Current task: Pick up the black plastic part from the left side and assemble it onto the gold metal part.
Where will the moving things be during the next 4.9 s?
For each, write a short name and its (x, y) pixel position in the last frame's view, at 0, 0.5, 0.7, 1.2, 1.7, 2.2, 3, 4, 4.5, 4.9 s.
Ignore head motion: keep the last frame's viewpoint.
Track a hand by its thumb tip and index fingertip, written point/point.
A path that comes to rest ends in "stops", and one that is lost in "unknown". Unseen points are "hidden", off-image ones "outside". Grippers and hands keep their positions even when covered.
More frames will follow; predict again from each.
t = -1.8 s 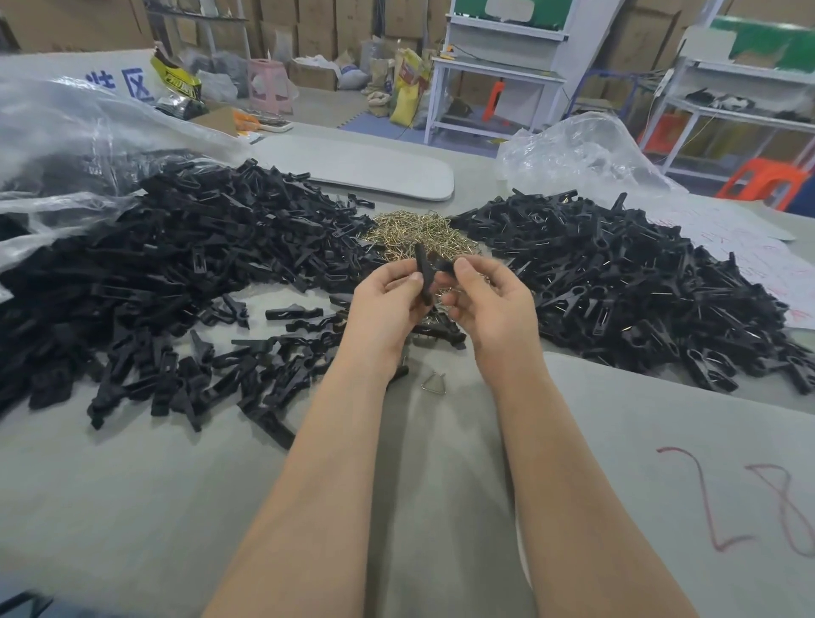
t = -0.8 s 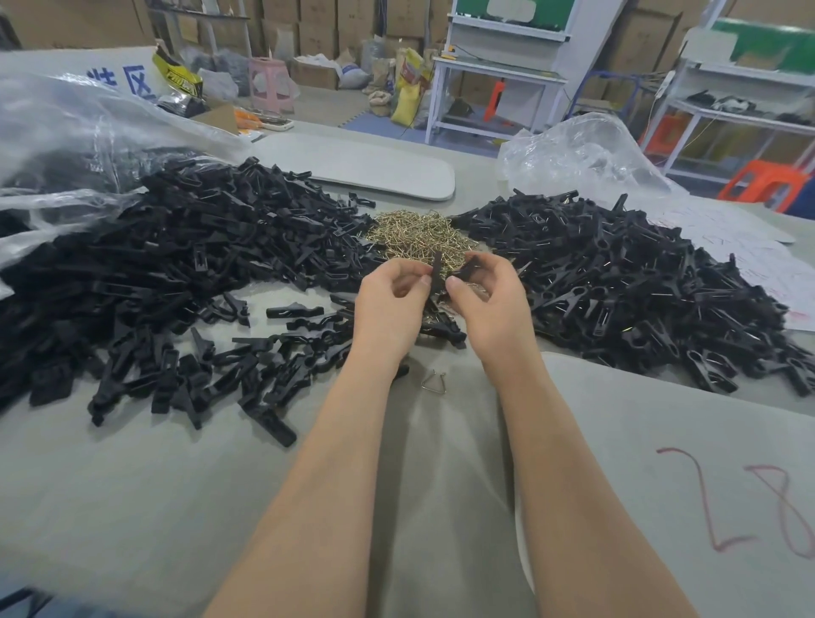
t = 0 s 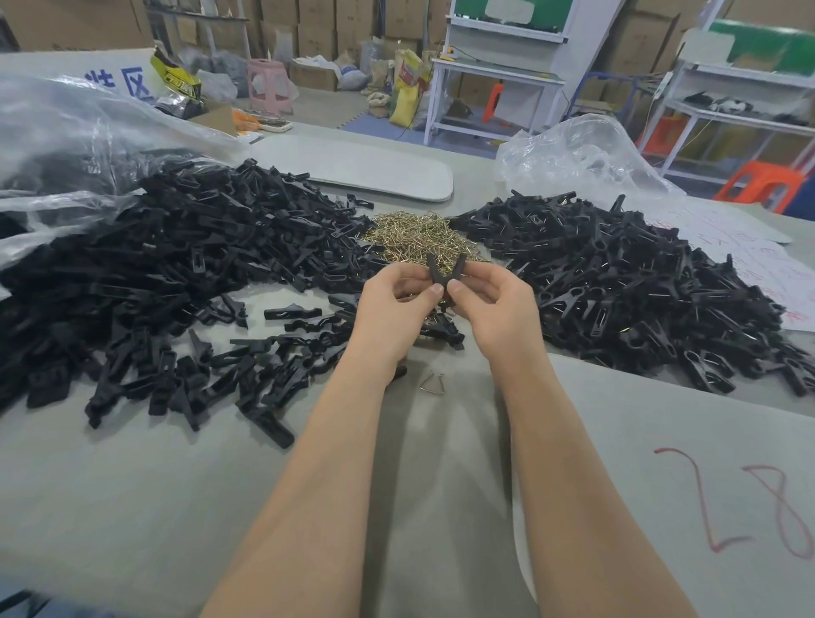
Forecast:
black plastic clip half: (436, 273) (439, 273) (440, 275) (366, 246) (355, 217) (375, 237) (383, 243) (425, 286) (447, 305) (457, 313)
black plastic clip half: (456, 270) (457, 275) (452, 268) (375, 252) hidden hidden hidden (431, 295) (451, 317) (461, 325)
gold metal spring: hidden hidden hidden hidden hidden hidden (417, 352) (448, 329) (470, 305) (467, 313)
left hand: (438, 289)/(435, 277) (437, 288)/(439, 277) (438, 274)/(456, 285) (352, 245)/(378, 258) (358, 228)/(360, 222) (381, 246)/(375, 247) (389, 248)/(381, 246) (423, 302)/(424, 287) (432, 317)/(450, 299) (449, 327)/(463, 310)
right hand: (451, 284)/(455, 265) (453, 283)/(455, 279) (444, 278)/(455, 277) (434, 335)/(448, 314) (403, 311)/(393, 275) (372, 367)/(399, 361) (405, 355)/(416, 352) (449, 331)/(460, 335) (468, 301)/(480, 291) (466, 305)/(483, 296)

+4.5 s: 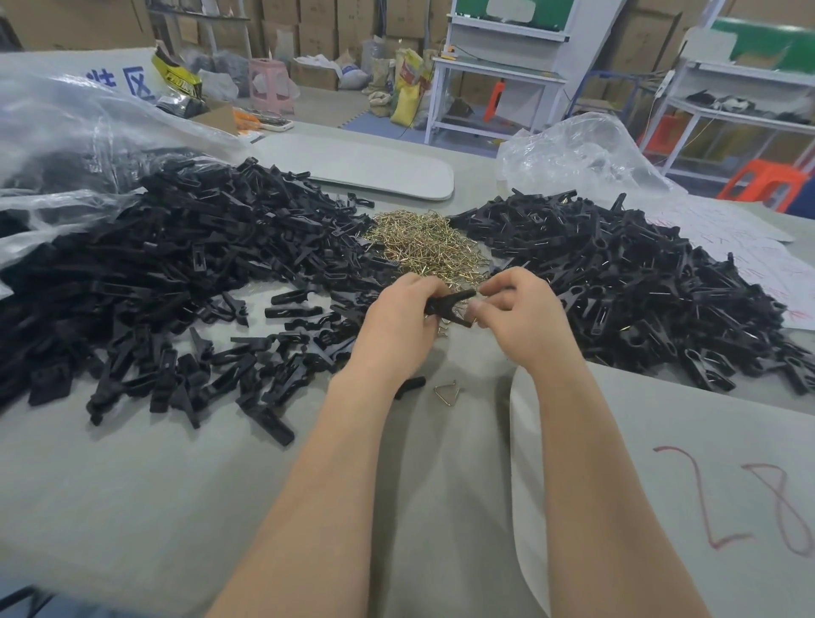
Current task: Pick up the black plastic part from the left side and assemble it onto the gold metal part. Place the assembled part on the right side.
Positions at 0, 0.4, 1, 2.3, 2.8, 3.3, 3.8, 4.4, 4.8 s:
black plastic clip half: (447, 303) (457, 311) (473, 300) hidden hidden hidden hidden hidden hidden
black plastic clip half: (451, 315) (461, 323) (486, 305) hidden hidden hidden hidden hidden hidden
black plastic clip half: hidden hidden hidden hidden (432, 295) (409, 315) (419, 295) (433, 287) (429, 290)
black plastic clip half: hidden hidden hidden (411, 326) (460, 285) (451, 291) (445, 280) (452, 275) (453, 283)
left hand: (432, 315)/(450, 297) (449, 325)/(463, 308) (483, 312)/(480, 290) (386, 322)/(385, 300) (433, 295)/(436, 278) (398, 280)/(399, 280) (415, 265)/(417, 265) (430, 287)/(429, 267) (423, 280)/(422, 259)
right hand: (468, 299)/(480, 289) (466, 304)/(483, 294) (476, 274)/(433, 311) (411, 327)/(402, 315) (449, 286)/(442, 284) (444, 290)/(437, 281) (438, 288)/(434, 282) (446, 285)/(442, 267) (466, 275)/(445, 262)

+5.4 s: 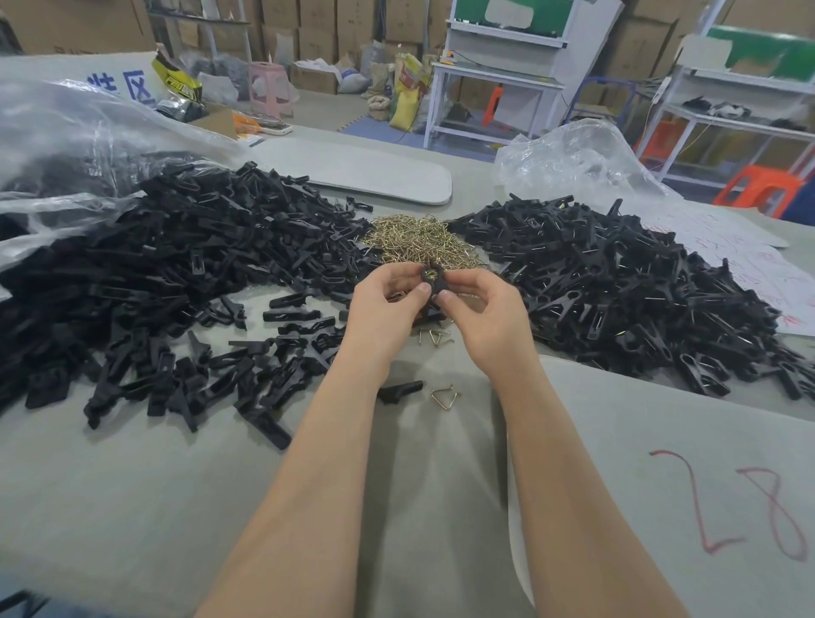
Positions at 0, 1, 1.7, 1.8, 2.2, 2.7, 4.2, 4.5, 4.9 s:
black plastic clip half: (429, 282) (409, 252) (421, 274) (434, 271) (446, 301) (453, 304) (471, 302) (468, 290) hidden
black plastic clip half: (441, 282) (417, 254) (437, 288) (440, 293) (451, 311) (460, 316) (481, 310) (477, 298) hidden
gold metal spring: (441, 339) (440, 335) (488, 280) (489, 280) (474, 296) (476, 303) hidden hidden hidden
left hand: (427, 286)/(426, 265) (403, 265)/(408, 263) (423, 289)/(419, 286) (435, 285)/(429, 281) (438, 314)/(440, 294) (452, 319)/(453, 302) (478, 319)/(474, 302) (475, 308)/(467, 302) (413, 282)/(398, 254)
right hand: (442, 293)/(441, 276) (425, 333)/(442, 325) (484, 284)/(484, 284) (484, 280)/(484, 281) (483, 288)/(479, 302) (480, 296)/(484, 314) (460, 290)/(426, 324) (469, 267)/(428, 312) (576, 210)/(610, 231)

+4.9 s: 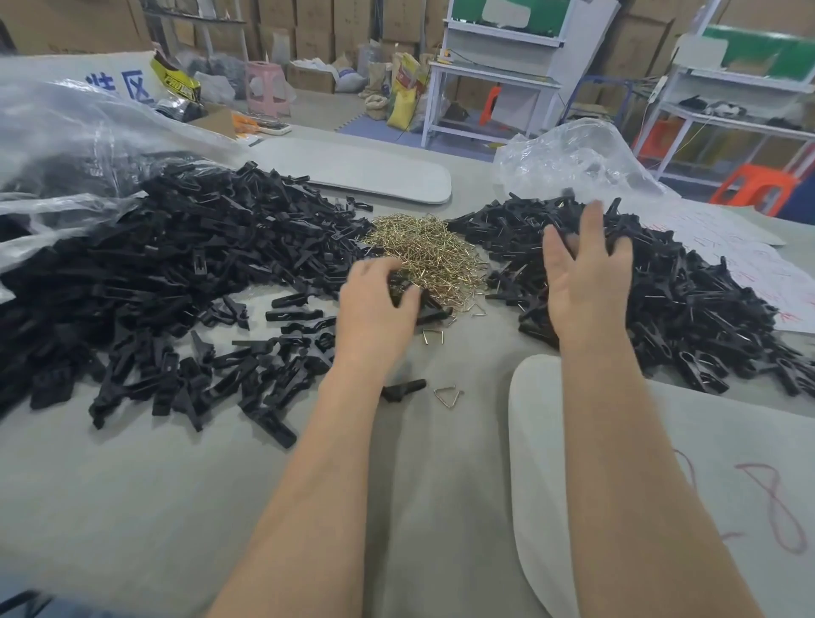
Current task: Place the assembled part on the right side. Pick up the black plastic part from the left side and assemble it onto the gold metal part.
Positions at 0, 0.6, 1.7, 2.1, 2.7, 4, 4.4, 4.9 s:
black plastic clip half: hidden hidden (363, 273) (434, 296) (434, 276) (448, 284) stops
black plastic clip half: hidden hidden (413, 305) (447, 283) (457, 290) (462, 281) (459, 283) (456, 287)
left hand: (415, 281)/(400, 253) (409, 318)/(410, 309) (353, 255)/(348, 261) (427, 288)/(433, 283) (437, 282)/(439, 269) (451, 294)/(463, 283) (451, 292)/(464, 281) (444, 276)/(450, 277)
right hand: (577, 210)/(610, 230) (418, 338)/(444, 325) (423, 314)/(410, 298) (454, 294)/(456, 285) (451, 294)/(451, 272) (469, 283)/(451, 271) (464, 286)/(453, 268) (463, 283)/(452, 278)

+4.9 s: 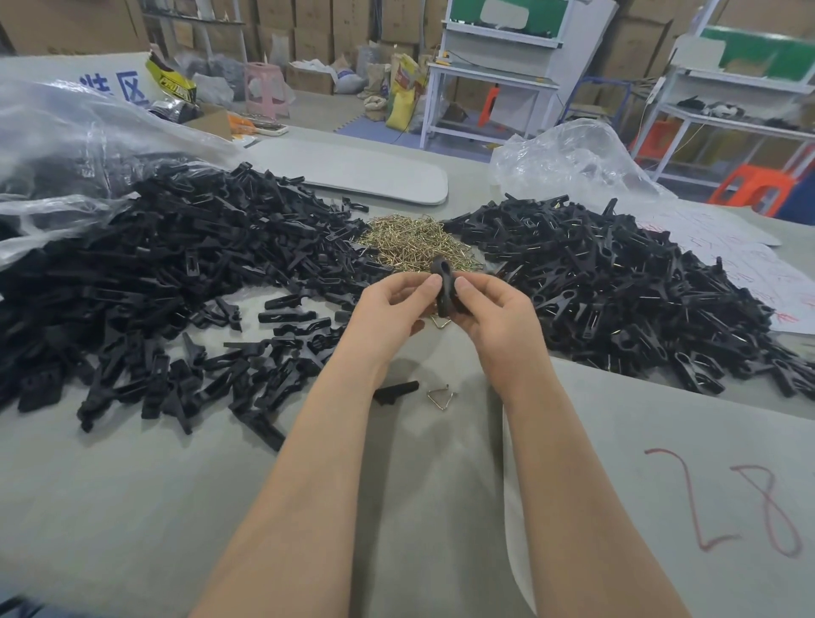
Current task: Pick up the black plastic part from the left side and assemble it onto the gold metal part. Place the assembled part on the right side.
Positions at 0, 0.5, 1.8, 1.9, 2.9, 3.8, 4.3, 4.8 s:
black plastic clip half: (443, 285) (393, 257) (428, 291) (438, 295) (469, 307) hidden hidden hidden
black plastic clip half: (450, 288) hidden (436, 300) (444, 307) (481, 312) hidden hidden hidden
gold metal spring: (441, 322) (440, 323) (475, 295) (473, 295) hidden hidden hidden hidden
black plastic clip half: hidden hidden hidden hidden hidden hidden (359, 306) (399, 286)
left hand: (437, 277)/(443, 278) (385, 268)/(383, 265) (427, 305)/(424, 292) (434, 310)/(435, 294) (472, 321)/(469, 299) (307, 268)/(311, 247) (309, 268)/(310, 248) (382, 267)/(381, 260)
right hand: (456, 284)/(445, 279) (434, 328)/(430, 318) (479, 285)/(480, 281) (478, 287)/(477, 286) (464, 283)/(431, 345) (421, 290)/(434, 256) (365, 314)/(368, 305) (419, 294)/(414, 294)

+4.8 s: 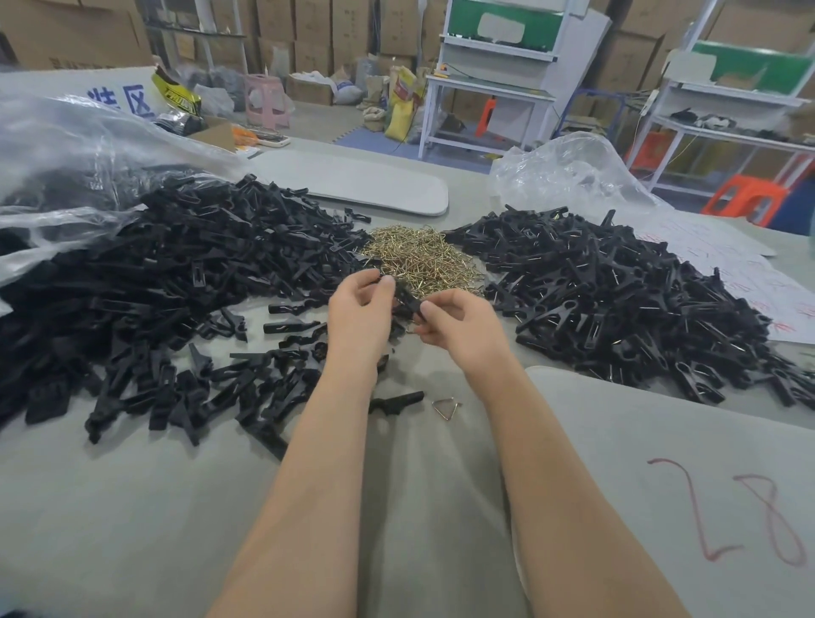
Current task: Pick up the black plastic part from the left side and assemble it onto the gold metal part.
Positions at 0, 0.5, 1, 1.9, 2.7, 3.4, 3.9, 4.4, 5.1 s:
black plastic clip half: (404, 297) (345, 279) (385, 276) (428, 291) (430, 293) (380, 271) (380, 253) (384, 260) (380, 269)
black plastic clip half: hidden (377, 321) (403, 293) (441, 289) (442, 293) (389, 278) (386, 256) (394, 262) hidden
left hand: (387, 278)/(385, 271) (337, 265)/(335, 270) (378, 278)/(375, 268) (430, 297)/(430, 288) (435, 300)/(433, 291) (369, 259)/(379, 266) (372, 266)/(378, 264) (383, 272)/(389, 277) (393, 279)/(394, 280)
right hand: (423, 305)/(419, 305) (371, 320)/(386, 305) (407, 296)/(411, 295) (440, 297)/(436, 305) (452, 293)/(439, 294) (442, 313)/(430, 304) (404, 325)/(417, 323) (428, 330)/(424, 329) (411, 342)/(420, 332)

